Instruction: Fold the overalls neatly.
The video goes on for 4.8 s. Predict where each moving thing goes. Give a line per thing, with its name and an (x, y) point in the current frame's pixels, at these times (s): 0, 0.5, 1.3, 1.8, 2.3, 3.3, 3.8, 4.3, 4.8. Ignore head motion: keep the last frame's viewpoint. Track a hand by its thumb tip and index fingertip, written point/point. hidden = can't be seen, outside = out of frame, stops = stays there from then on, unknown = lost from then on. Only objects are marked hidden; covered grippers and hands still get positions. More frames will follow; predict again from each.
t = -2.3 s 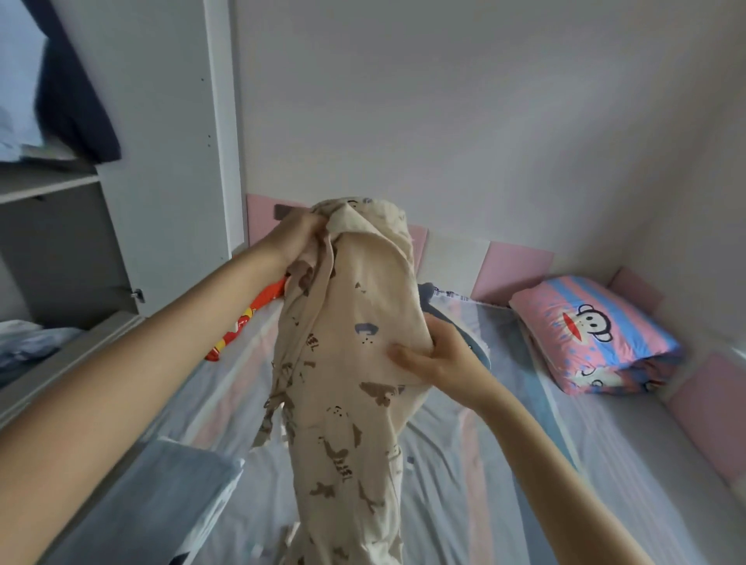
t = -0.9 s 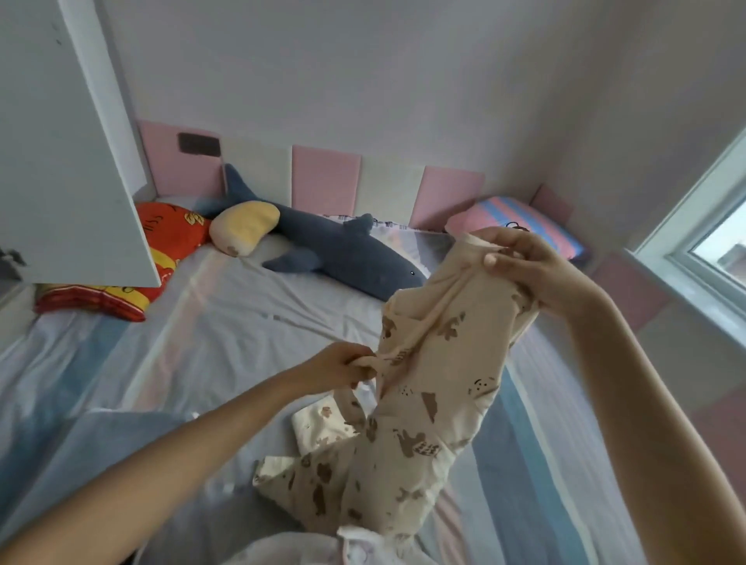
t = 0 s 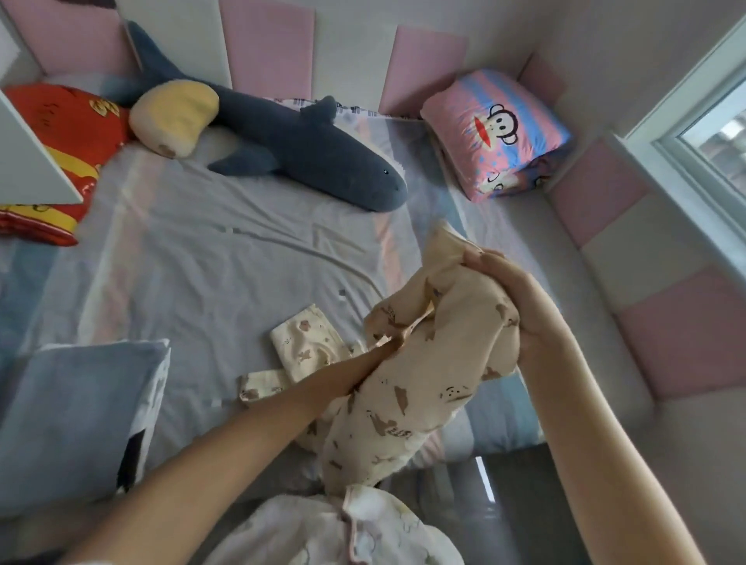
cream dog-print overalls: (408, 360) (405, 372) (295, 315) (334, 259) (331, 168) (318, 270) outside outside (316, 354)

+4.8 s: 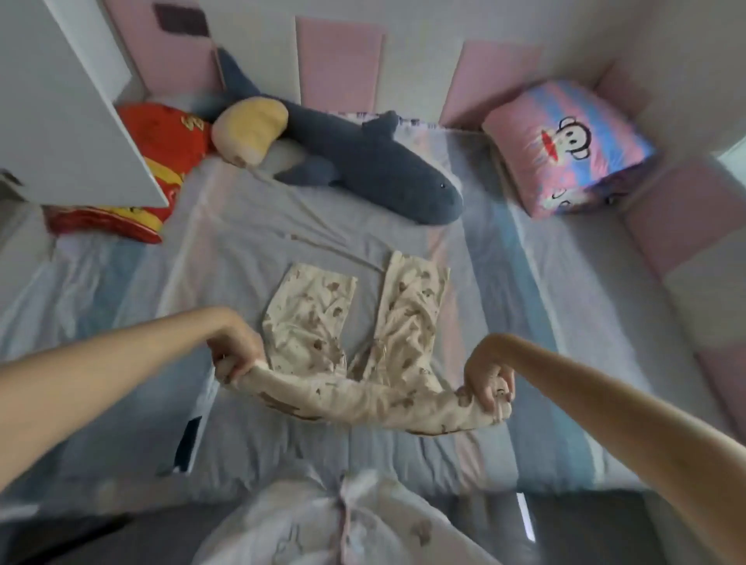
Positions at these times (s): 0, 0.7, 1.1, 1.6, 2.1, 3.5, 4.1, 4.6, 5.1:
cream dog-print overalls: (361, 379) (359, 187) outside (343, 279) (336, 370) (329, 385) (331, 367) (352, 322) (358, 324)
left hand: (219, 384)/(236, 394) (266, 84)/(276, 76) outside (238, 303)/(247, 288) (234, 470)/(245, 465) (308, 400)/(298, 395) (320, 322)/(325, 320) (322, 258)/(318, 249) (338, 284)/(312, 262)
right hand: (501, 413)/(494, 412) (485, 110)/(488, 120) outside (436, 300)/(436, 294) (400, 484)/(389, 468) (339, 390)/(351, 380) (343, 312)/(345, 309) (385, 236)/(388, 232) (382, 240)/(395, 227)

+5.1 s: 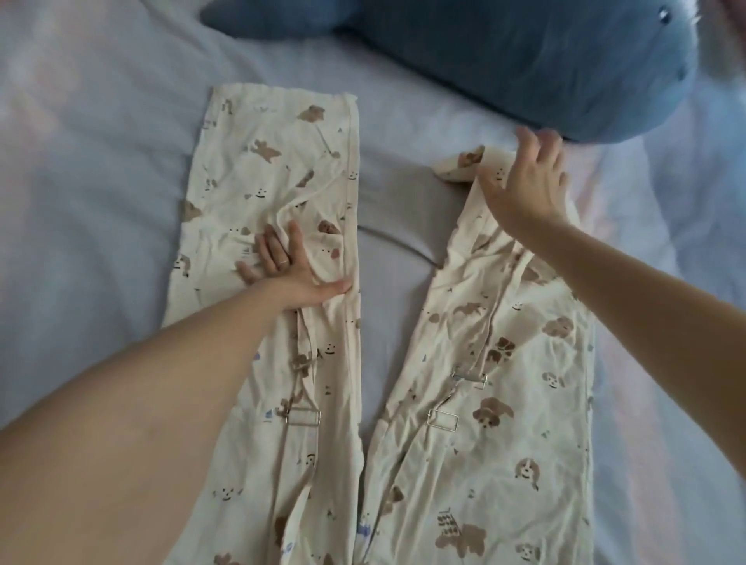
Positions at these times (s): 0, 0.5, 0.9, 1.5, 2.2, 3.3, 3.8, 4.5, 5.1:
cream dog-print overalls: (408, 414) (406, 376) (402, 385) (406, 390) (395, 412) outside outside outside hidden
left hand: (356, 283)/(289, 221) (355, 284)/(288, 220) (355, 285)/(290, 219) (355, 286)/(291, 221) (352, 281)/(290, 215) outside outside outside unknown
right hand: (481, 162)/(520, 123) (490, 76)/(487, 83) (440, 163)/(444, 137) (558, 148)/(562, 143) (440, 194)/(462, 165) outside outside outside unknown

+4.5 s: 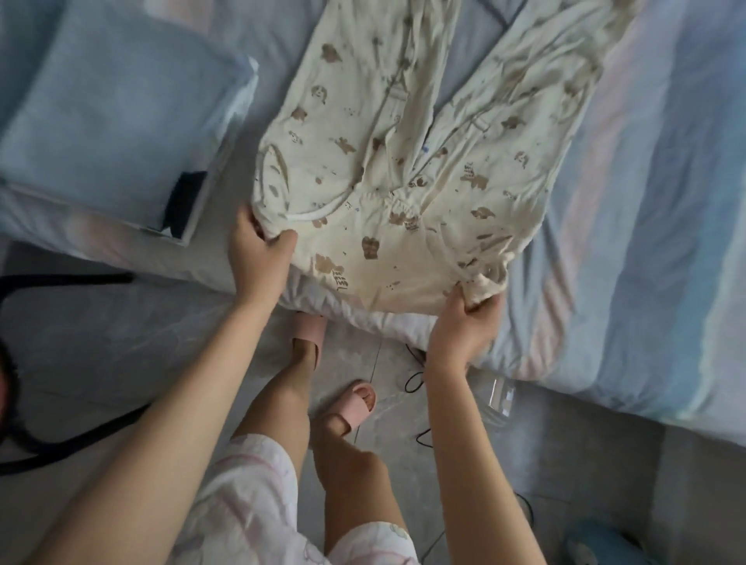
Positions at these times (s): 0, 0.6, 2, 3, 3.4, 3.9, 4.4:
cream dog-print overalls: (408, 181) outside hidden hidden hidden hidden hidden

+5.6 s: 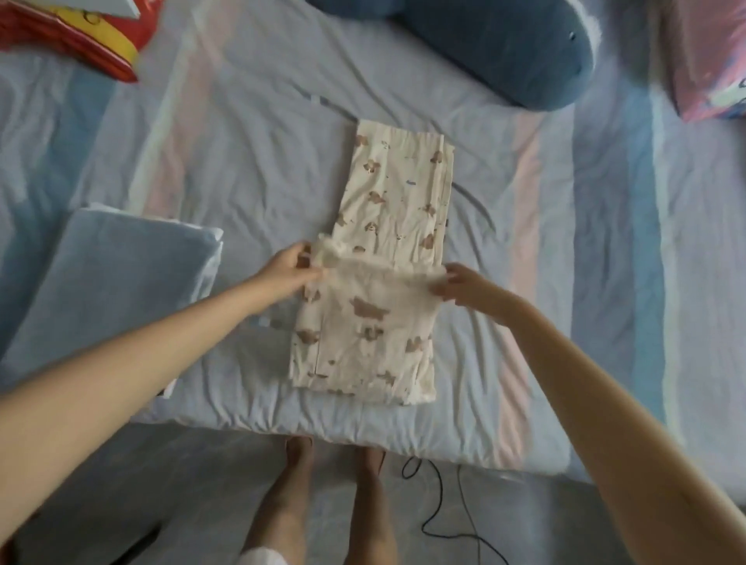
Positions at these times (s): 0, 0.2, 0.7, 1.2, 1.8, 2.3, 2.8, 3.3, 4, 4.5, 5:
cream dog-print overalls: (375, 280) (377, 273) (377, 295) (376, 302) (381, 278) (383, 280) (384, 272) (384, 270) (380, 299) (377, 307) (379, 311)
left hand: (322, 283)/(320, 262) (331, 288)/(321, 288) (322, 344)/(316, 348) (318, 356)/(311, 368) (325, 279)/(325, 283) (357, 210)/(359, 211) (357, 195)/(352, 196) (355, 240)/(340, 215) (322, 375)/(308, 387) (312, 413)/(318, 368) (313, 377)/(325, 384)
right hand: (428, 300)/(434, 282) (408, 302)/(409, 311) (413, 331)/(414, 328) (412, 357)/(418, 364) (429, 278)/(435, 269) (442, 218)/(436, 222) (438, 192)/(437, 201) (434, 249)/(445, 238) (400, 374)/(406, 375) (380, 407)/(408, 374) (416, 391)/(403, 394)

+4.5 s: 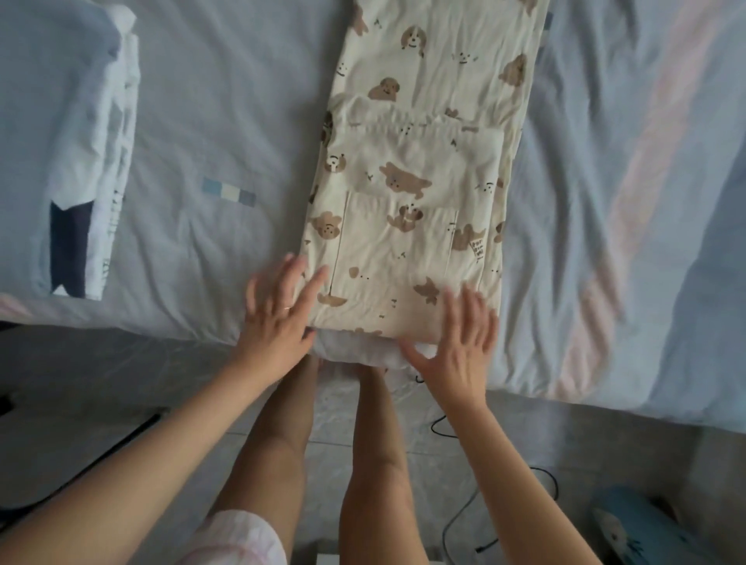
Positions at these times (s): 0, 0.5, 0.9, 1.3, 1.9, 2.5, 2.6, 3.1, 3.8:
cream dog-print overalls: (414, 175) (419, 180) (431, 262) (415, 186) (415, 169) outside outside outside outside
left hand: (307, 333)/(314, 271) (302, 289)/(325, 299) (299, 265)/(318, 254) (359, 157)/(347, 146) (361, 202)/(336, 211) outside outside outside outside
right hand: (408, 333)/(455, 287) (473, 318)/(449, 319) (571, 324)/(551, 325) (505, 136)/(507, 139) (453, 165)/(485, 163) (78, 38)/(105, 20) outside outside outside/(6, 123)

